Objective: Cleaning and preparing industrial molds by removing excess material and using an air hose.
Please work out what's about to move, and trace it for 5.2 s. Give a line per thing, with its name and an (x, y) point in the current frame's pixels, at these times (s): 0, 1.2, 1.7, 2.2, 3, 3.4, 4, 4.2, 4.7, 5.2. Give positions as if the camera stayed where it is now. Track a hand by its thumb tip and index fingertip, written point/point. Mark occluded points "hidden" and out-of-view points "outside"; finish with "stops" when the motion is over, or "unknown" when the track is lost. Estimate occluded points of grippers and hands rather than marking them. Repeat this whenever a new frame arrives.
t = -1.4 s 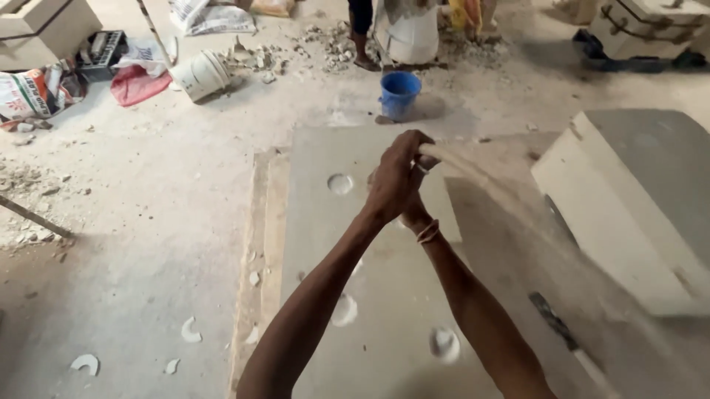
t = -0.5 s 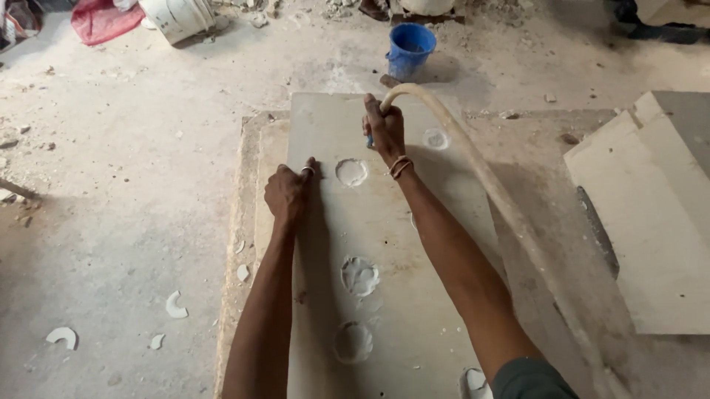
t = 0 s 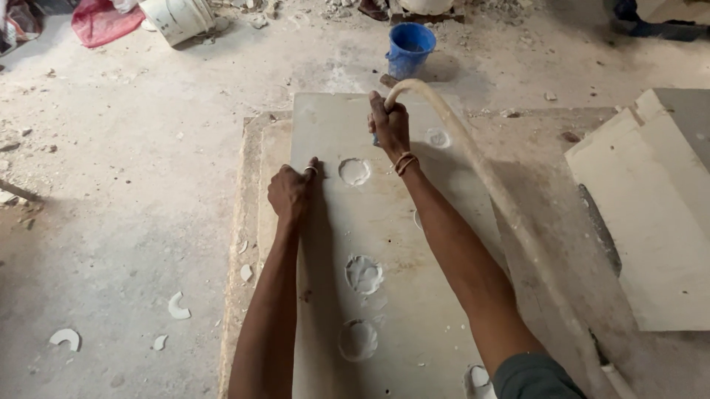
translucent air hose with blue nozzle: (488, 177) (474, 187) (463, 187) (497, 192) (516, 272) (517, 264) (497, 280) (484, 280) (471, 279) (480, 312)
left hand: (318, 163)/(297, 185) (317, 160)/(295, 183) (318, 161)/(296, 181) (318, 163)/(296, 183) (312, 198)/(291, 213) (306, 212)/(292, 231) (309, 211)/(294, 230) (309, 213)/(294, 231) (306, 217)/(292, 234) (308, 220)/(292, 240)
right hand: (373, 94)/(373, 122) (373, 99)/(374, 124) (373, 100)/(371, 123) (381, 105)/(381, 129) (394, 198)/(397, 219) (383, 185)/(387, 205) (383, 189)/(388, 207) (381, 191)/(386, 208) (378, 193)/(383, 209) (385, 197)/(388, 214)

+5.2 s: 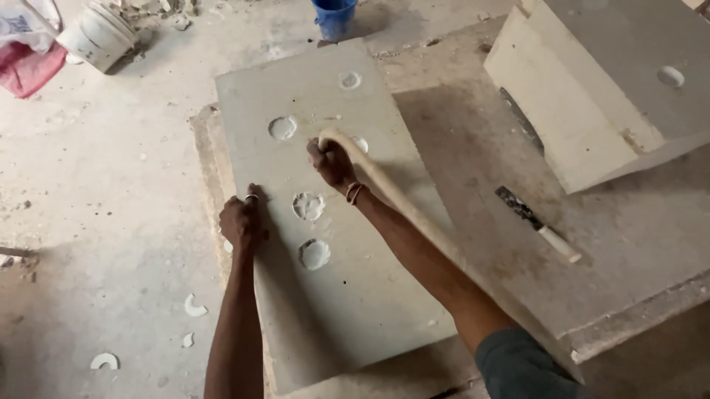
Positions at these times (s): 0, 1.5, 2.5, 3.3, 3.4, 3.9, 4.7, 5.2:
translucent air hose with blue nozzle: (413, 216) outside (662, 199) (652, 163) (649, 185) (660, 295) outside outside
left hand: (251, 187)/(244, 209) (320, 259)/(309, 234) (430, 265)/(415, 243) (429, 272)/(418, 246) (425, 270)/(417, 246) (422, 266)/(412, 249) outside outside
right hand: (306, 145)/(314, 160) (562, 275)/(556, 294) (584, 97)/(575, 117) (528, 101)/(522, 115) (517, 129)/(515, 147) (525, 246)/(529, 266) outside (191, 382)/(211, 392)

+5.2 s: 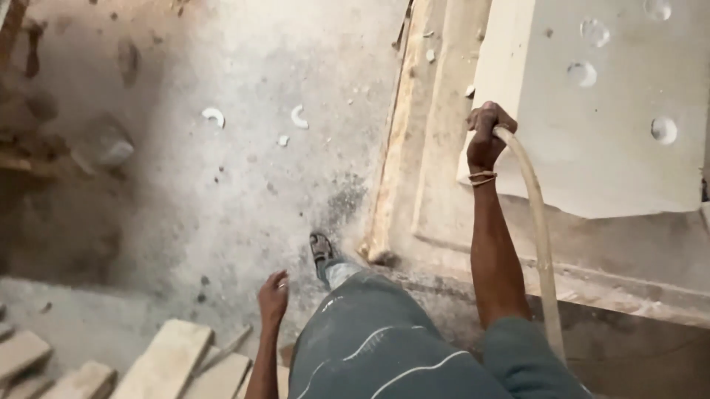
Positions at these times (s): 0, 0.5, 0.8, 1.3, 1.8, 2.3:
translucent air hose with blue nozzle: (539, 216) (492, 124) (393, 74) (397, 20) (415, 78) (411, 4)
left hand: (286, 277)/(284, 267) (240, 188)/(241, 185) (323, 19)/(342, 24) outside (457, 68)/(453, 75) (454, 19)/(451, 23)
right hand: (491, 101)/(480, 125) outside/(450, 13) outside outside/(406, 6) (414, 41)/(417, 55) outside

